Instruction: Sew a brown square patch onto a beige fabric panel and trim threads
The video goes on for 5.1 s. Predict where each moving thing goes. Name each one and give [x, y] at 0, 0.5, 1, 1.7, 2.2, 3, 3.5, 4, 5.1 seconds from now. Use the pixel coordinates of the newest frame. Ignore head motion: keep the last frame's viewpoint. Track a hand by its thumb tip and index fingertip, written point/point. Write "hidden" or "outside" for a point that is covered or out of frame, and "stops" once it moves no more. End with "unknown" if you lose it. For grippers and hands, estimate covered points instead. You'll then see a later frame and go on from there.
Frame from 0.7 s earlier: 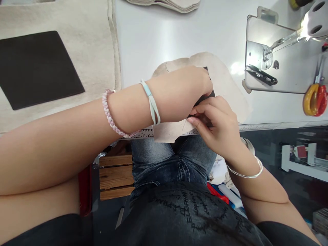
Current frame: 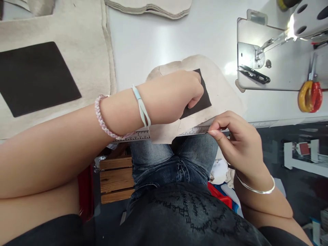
black thread snips: [255, 74] [255, 74] [256, 72] [209, 125] [206, 124] [205, 125] [205, 125] [205, 126] [229, 137]
dark brown square patch: [200, 98] [191, 84] [200, 91] [199, 93] [200, 93] [200, 93] [200, 93] [200, 94] [192, 93]
beige fabric panel: [205, 94] [197, 99] [201, 99] [205, 95] [203, 95] stops
left hand: [178, 101]/[185, 109] [190, 123]/[188, 119] [187, 108]/[184, 116] [181, 105]/[180, 112] [181, 105]/[176, 110] [180, 107]/[176, 110] [176, 106]/[177, 111] [175, 105]/[176, 110] [174, 132]/[184, 128]
right hand: [208, 129]/[212, 134] [248, 93]/[251, 87] [261, 77]/[252, 75] [205, 129]/[202, 122] [202, 127]/[201, 122] [201, 127]/[199, 122] [201, 128]/[198, 122] [202, 128]/[199, 122] [224, 141]/[222, 132]

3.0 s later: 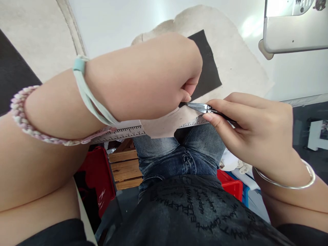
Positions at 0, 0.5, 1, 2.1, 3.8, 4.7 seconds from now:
black thread snips: [213, 112] [213, 112] [213, 113] [247, 125] [307, 58] [307, 58]
dark brown square patch: [205, 68] [205, 68] [205, 68] [192, 69] [194, 74] [192, 65]
beige fabric panel: [208, 68] [207, 68] [207, 68] [207, 69] [204, 80] [212, 69]
left hand: [178, 91]/[174, 97] [173, 91]/[175, 98] [172, 89]/[174, 97] [173, 125]/[184, 119] [190, 108]/[190, 95] [196, 94]/[190, 101]
right hand: [208, 116]/[205, 109] [208, 117]/[204, 109] [208, 117]/[205, 109] [239, 130]/[238, 119] [315, 57]/[307, 55] [223, 93]/[215, 96]

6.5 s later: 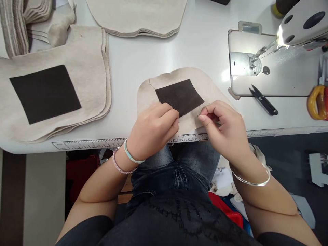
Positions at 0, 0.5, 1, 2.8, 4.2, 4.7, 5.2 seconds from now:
beige fabric panel: [186, 103] [186, 102] [187, 102] [186, 108] [182, 101] [178, 101] [178, 101]
left hand: [177, 118]/[175, 122] [177, 118]/[175, 121] [178, 118]/[175, 123] [176, 130]/[185, 126] [190, 112]/[188, 120] stops
right hand: [199, 116]/[200, 121] [184, 120]/[183, 125] [182, 120]/[182, 125] [209, 176]/[209, 172] [209, 119]/[208, 122] [205, 119]/[203, 119] [205, 117]/[204, 115]

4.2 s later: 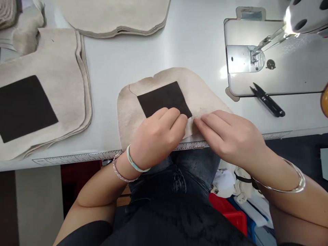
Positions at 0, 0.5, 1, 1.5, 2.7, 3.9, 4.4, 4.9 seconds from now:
left hand: [180, 120]/[179, 128] [178, 119]/[178, 130] [179, 120]/[177, 131] [181, 121]/[177, 131] [179, 122]/[177, 132] [176, 130]/[178, 132] [175, 128]/[177, 131] [174, 128]/[176, 131]
right hand: [202, 126]/[202, 129] [199, 126]/[196, 126] [199, 123]/[197, 122] [198, 121]/[197, 123] [201, 114]/[200, 117] [200, 114]/[197, 119] [196, 115]/[198, 127] [199, 107]/[198, 110]

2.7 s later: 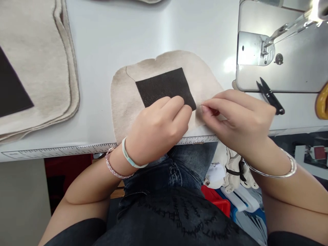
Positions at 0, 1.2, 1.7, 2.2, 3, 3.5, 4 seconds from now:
dark brown square patch: [166, 90] [171, 94] [170, 93] [171, 92] [177, 94] [179, 95] [180, 97]
beige fabric panel: [169, 96] [177, 98] [175, 98] [178, 99] [191, 105] [192, 106] [195, 106]
left hand: [183, 114]/[179, 125] [178, 123]/[181, 126] [178, 121]/[180, 125] [176, 120]/[179, 124] [175, 122]/[185, 128] [176, 122]/[182, 127] [175, 121]/[179, 129]
right hand: [207, 106]/[205, 110] [206, 106]/[201, 112] [201, 107]/[202, 121] [206, 99]/[203, 102] [179, 129]/[178, 124] [191, 144]/[187, 141] [151, 147]/[152, 143]

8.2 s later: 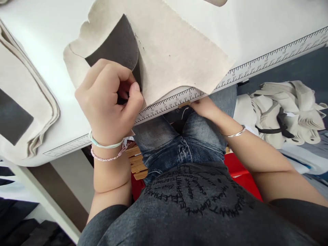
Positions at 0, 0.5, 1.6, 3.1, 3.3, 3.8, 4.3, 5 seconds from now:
dark brown square patch: [118, 49] [106, 43] [105, 41] [103, 38] stops
beige fabric panel: [146, 53] [134, 54] [136, 54] [125, 53] [125, 53] [126, 52] [128, 52] [129, 51]
left hand: [130, 92]/[132, 91] [130, 84]/[133, 87] [131, 64]/[131, 66] [124, 64]/[126, 63] [124, 64]/[125, 63] [123, 64]/[124, 63] [124, 66]/[123, 64] [123, 67]/[121, 62]
right hand: [187, 102]/[184, 100] [194, 80]/[182, 82] [152, 39]/[146, 45] [139, 19]/[144, 29] [138, 19]/[142, 30] [135, 14]/[141, 28] [136, 16]/[139, 27] [135, 5]/[139, 15]

